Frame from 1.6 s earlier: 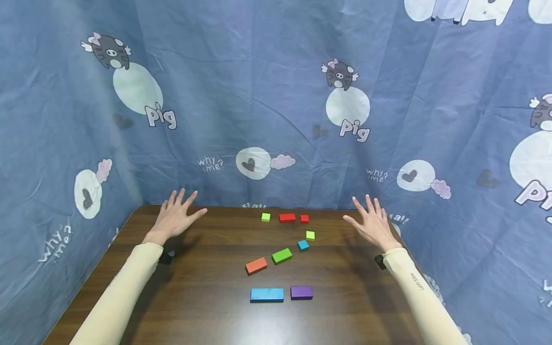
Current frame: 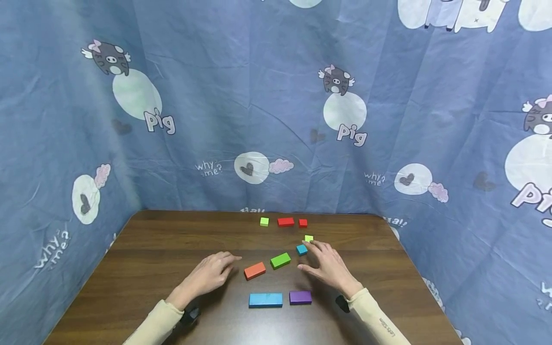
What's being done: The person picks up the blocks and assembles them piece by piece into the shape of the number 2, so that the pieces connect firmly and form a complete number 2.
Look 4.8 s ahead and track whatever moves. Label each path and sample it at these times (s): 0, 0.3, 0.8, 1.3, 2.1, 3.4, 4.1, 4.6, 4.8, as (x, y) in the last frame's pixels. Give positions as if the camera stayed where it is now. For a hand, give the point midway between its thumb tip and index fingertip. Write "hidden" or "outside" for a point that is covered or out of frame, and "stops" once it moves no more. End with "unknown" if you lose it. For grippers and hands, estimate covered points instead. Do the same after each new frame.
left hand: (230, 261) (233, 276) (245, 284) (253, 294) (256, 291) stops
right hand: (293, 253) (285, 267) (274, 285) (268, 295) (270, 290) (276, 284) (288, 293) stops

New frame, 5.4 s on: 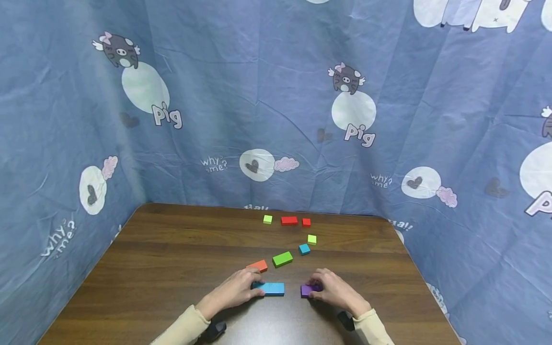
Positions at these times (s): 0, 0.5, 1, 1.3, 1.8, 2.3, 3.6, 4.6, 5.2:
purple block: (310, 290) (314, 286) (313, 284) (310, 285) (305, 286) (300, 287) (293, 289) stops
right hand: (300, 288) (304, 284) (303, 281) (300, 282) (295, 283) (290, 285) (282, 287) (282, 287) (279, 283)

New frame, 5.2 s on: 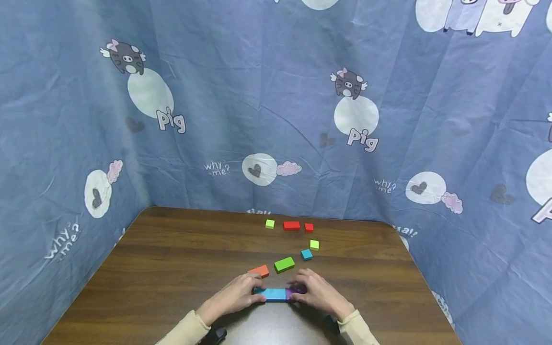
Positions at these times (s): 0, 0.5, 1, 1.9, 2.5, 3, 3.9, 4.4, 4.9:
left hand: (258, 293) (258, 293) (258, 293) (260, 288) (261, 265) (254, 260) (252, 271) stops

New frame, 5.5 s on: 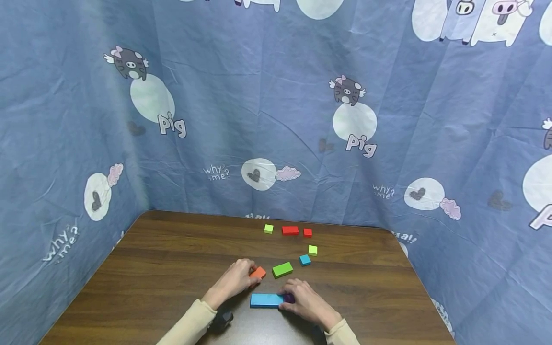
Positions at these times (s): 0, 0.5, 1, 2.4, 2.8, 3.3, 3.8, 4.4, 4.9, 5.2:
right hand: (271, 299) (271, 299) (271, 299) (271, 298) (268, 294) (280, 278) (287, 270) (290, 264) (290, 252) (286, 251)

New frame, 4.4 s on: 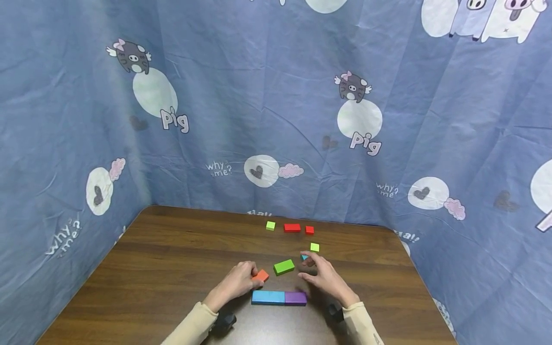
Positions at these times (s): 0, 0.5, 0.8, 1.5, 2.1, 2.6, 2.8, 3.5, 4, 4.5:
right hand: (292, 261) (292, 249) (288, 249) (281, 256) (280, 262) (280, 262) (280, 261) (279, 260) (277, 261) (274, 261)

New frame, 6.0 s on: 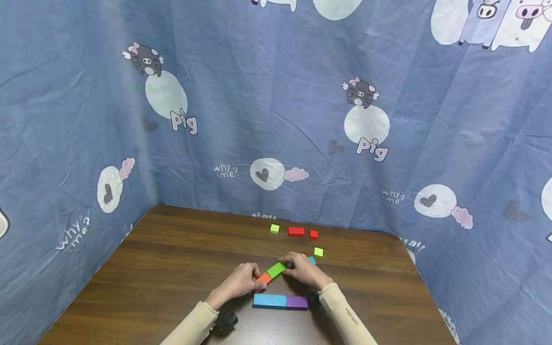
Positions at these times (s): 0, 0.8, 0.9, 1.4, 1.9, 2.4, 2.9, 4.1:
right hand: (272, 265) (272, 264) (272, 264) (279, 259) (293, 249) (303, 249) (307, 253) (304, 259)

